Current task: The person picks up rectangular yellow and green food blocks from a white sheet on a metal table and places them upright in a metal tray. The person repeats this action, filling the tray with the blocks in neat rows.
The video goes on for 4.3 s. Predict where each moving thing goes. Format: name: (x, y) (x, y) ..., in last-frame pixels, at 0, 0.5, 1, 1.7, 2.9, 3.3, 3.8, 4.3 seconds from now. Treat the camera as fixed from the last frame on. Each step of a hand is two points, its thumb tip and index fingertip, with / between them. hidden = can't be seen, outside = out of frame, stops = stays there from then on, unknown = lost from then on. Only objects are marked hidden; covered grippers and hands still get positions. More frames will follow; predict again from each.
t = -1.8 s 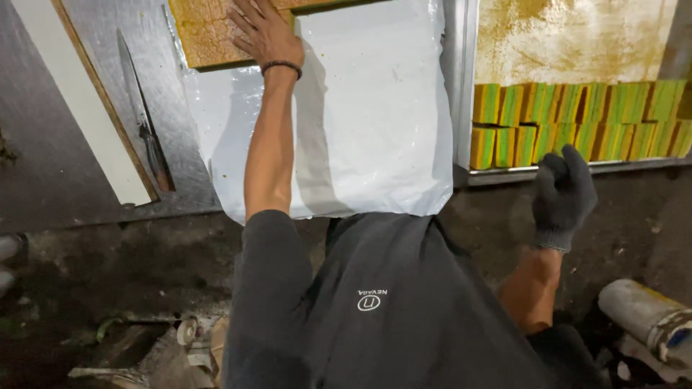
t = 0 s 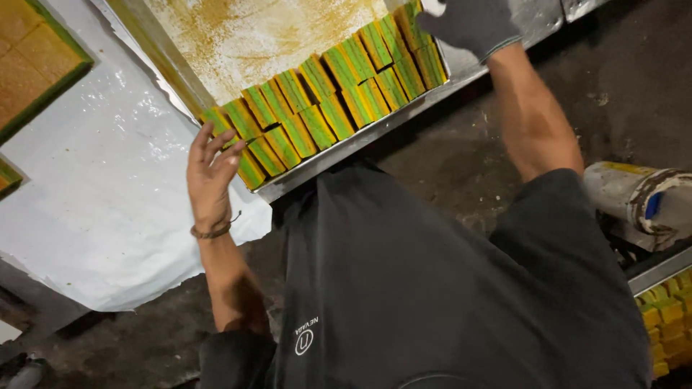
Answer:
yellow-green layered cake block: outside outside outside outside (202, 81) (208, 86) stops
yellow-green layered cake block: (5, 176) (5, 176) (5, 176) outside (225, 65) (221, 76) (225, 83) (225, 83)
left hand: (237, 160)/(210, 126) (191, 199)/(168, 175) (91, 249)/(66, 235) outside (218, 108)/(190, 34) (214, 110)/(201, 65) (146, 99)/(111, 51) (81, 129)/(11, 87)

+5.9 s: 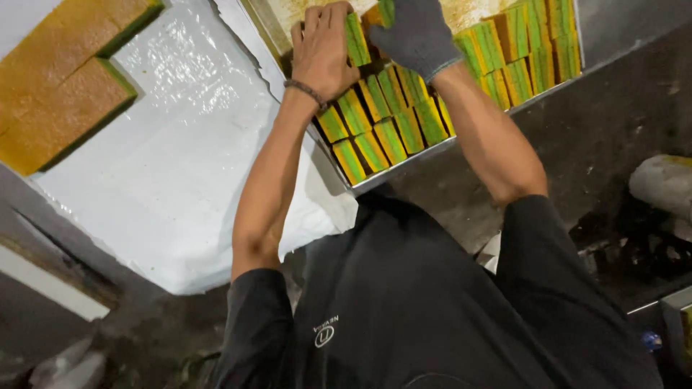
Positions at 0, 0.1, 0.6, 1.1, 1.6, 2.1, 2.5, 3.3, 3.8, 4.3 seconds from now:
yellow-green layered cake block: (356, 39) (347, 41) (351, 53) stops
yellow-green layered cake block: (381, 15) (368, 15) (373, 42) (371, 40) (355, 65) (365, 55) (374, 47) stops
yellow-green layered cake block: (71, 112) (71, 112) (71, 112) (71, 112) (71, 112) (71, 112) (71, 112) (51, 203) (161, 152) (403, 11)
yellow-green layered cake block: (105, 88) (105, 88) (105, 88) (105, 88) (105, 88) (105, 88) (105, 88) (77, 111) (219, 104) outside
left hand: (354, 66)/(348, 4) (348, 75)/(341, 6) (350, 70)/(340, 28) (302, 68)/(295, 33) (318, 81)/(307, 59) (264, 97)/(244, 58) (125, 140)/(68, 118) (70, 223)/(18, 207) (186, 174)/(121, 141) (404, 43)/outside
right hand: (370, 27)/(388, 2) (360, 29)/outside (383, 68)/(350, 14) (355, 55)/(345, 13) (331, 70)/(319, 32) (303, 57)/(290, 18) (156, 88)/(148, 61) (81, 120)/(84, 78) (233, 104)/(235, 54) (423, 9)/outside

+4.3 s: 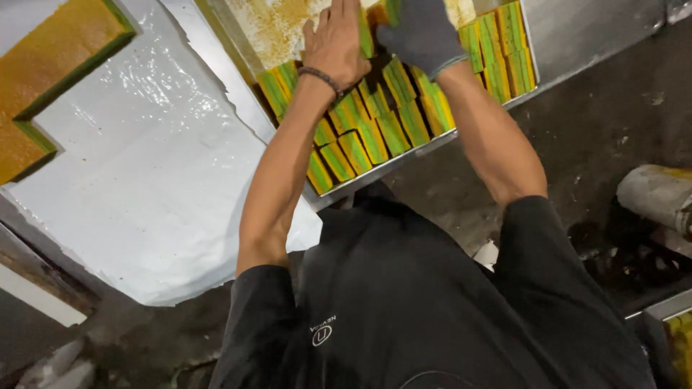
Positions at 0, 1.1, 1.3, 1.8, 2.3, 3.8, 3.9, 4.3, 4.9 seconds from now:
yellow-green layered cake block: (362, 35) (353, 57) stops
yellow-green layered cake block: (387, 15) (365, 50) stops
yellow-green layered cake block: (3, 162) (3, 162) (3, 162) (25, 147) (20, 173) (411, 26) (412, 22) (414, 23) (417, 25)
yellow-green layered cake block: (25, 146) (25, 146) (25, 146) (19, 143) (23, 179) (436, 15) stops
yellow-green layered cake block: (71, 45) (71, 45) (71, 45) (71, 45) (71, 45) (71, 45) (71, 45) (71, 45) (70, 64)
yellow-green layered cake block: (105, 22) (105, 22) (105, 22) (105, 22) (105, 22) (105, 22) (105, 22) (105, 22) (114, 53)
left hand: (364, 64)/outside (254, 82)/(225, 36) (92, 148)/(61, 134) outside/(3, 154) (20, 197)/(14, 157) (412, 61)/outside (408, 58)/outside (168, 62)/(127, 25) (94, 78)/(64, 33)

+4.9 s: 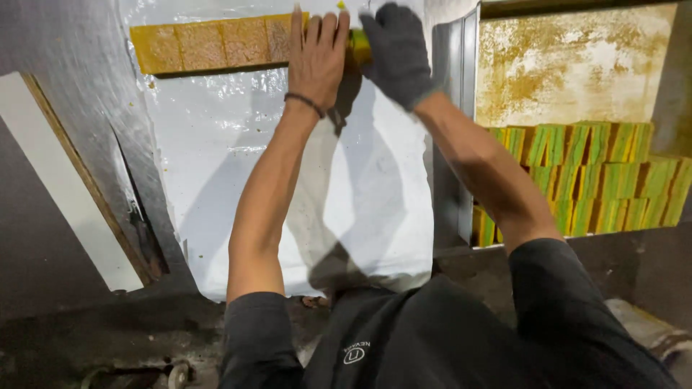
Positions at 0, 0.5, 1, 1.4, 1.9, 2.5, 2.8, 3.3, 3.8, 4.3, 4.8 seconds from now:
yellow-green layered cake block: (320, 38) (414, 141) (634, 152) (633, 116) (641, 116) (653, 130) stops
yellow-green layered cake block: (360, 45) (451, 139) outside (670, 107) (668, 120) (669, 127) stops
yellow-green layered cake block: (244, 42) (244, 42) (244, 42) (244, 42) (244, 42) (244, 42) (244, 42) (233, 37) (290, 96) (489, 83) (487, 93)
yellow-green layered cake block: (281, 39) (281, 39) (281, 39) (281, 39) (281, 39) (281, 39) (281, 39) (278, 38) (359, 86) (554, 84) (498, 82)
left hand: (323, 57)/(337, 11) (412, 161)/(421, 131) (629, 153)/(627, 124) (652, 98)/(640, 87) (631, 142)/(628, 95) (629, 128)/(640, 79) (382, 88)/(373, 54) (240, 55)/(248, 8) (293, 111)/(276, 80) (486, 78)/(486, 48) (486, 84)/(480, 73)
right hand: (364, 63)/(363, 20) (449, 163)/(452, 127) outside (684, 118)/(689, 102) (679, 135)/outside outside (588, 115)/(587, 92) (278, 60)/(267, 0) (355, 106)/(362, 61) (552, 90)/(569, 55) (490, 97)/(496, 68)

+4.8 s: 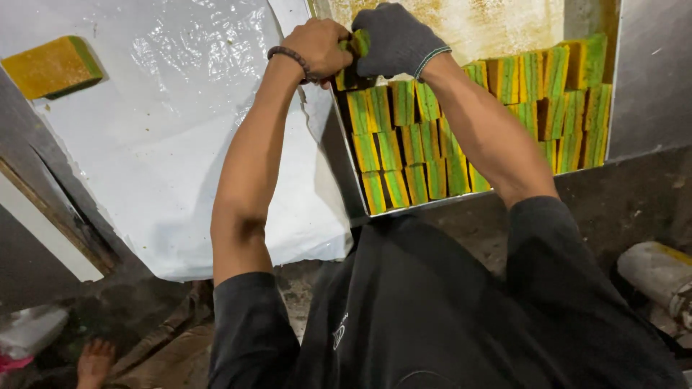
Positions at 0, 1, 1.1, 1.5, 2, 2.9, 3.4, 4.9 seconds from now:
yellow-green layered cake block: (362, 49) (366, 64) (366, 64) (366, 64) (366, 64) (366, 64) hidden hidden
yellow-green layered cake block: (27, 73) (51, 68) (50, 69) (61, 108) (221, 103) (390, 57) hidden hidden
yellow-green layered cake block: (71, 62) (71, 62) (75, 59) (91, 97) (381, 33) (421, 43) hidden hidden
left hand: (341, 54)/(342, 42) (41, 83)/(27, 50) (44, 81)/(24, 35) (60, 116)/(48, 98) (223, 109)/(206, 77) (396, 28)/(390, 30) (415, 23)/(401, 3) (325, 331)/(338, 328)
right hand: (359, 66)/(363, 33) (116, 75)/(94, 39) (78, 70)/(35, 20) (88, 115)/(61, 93) (374, 48)/outside (409, 40)/(414, 27) (418, 54)/(420, 23) (351, 253)/(341, 227)

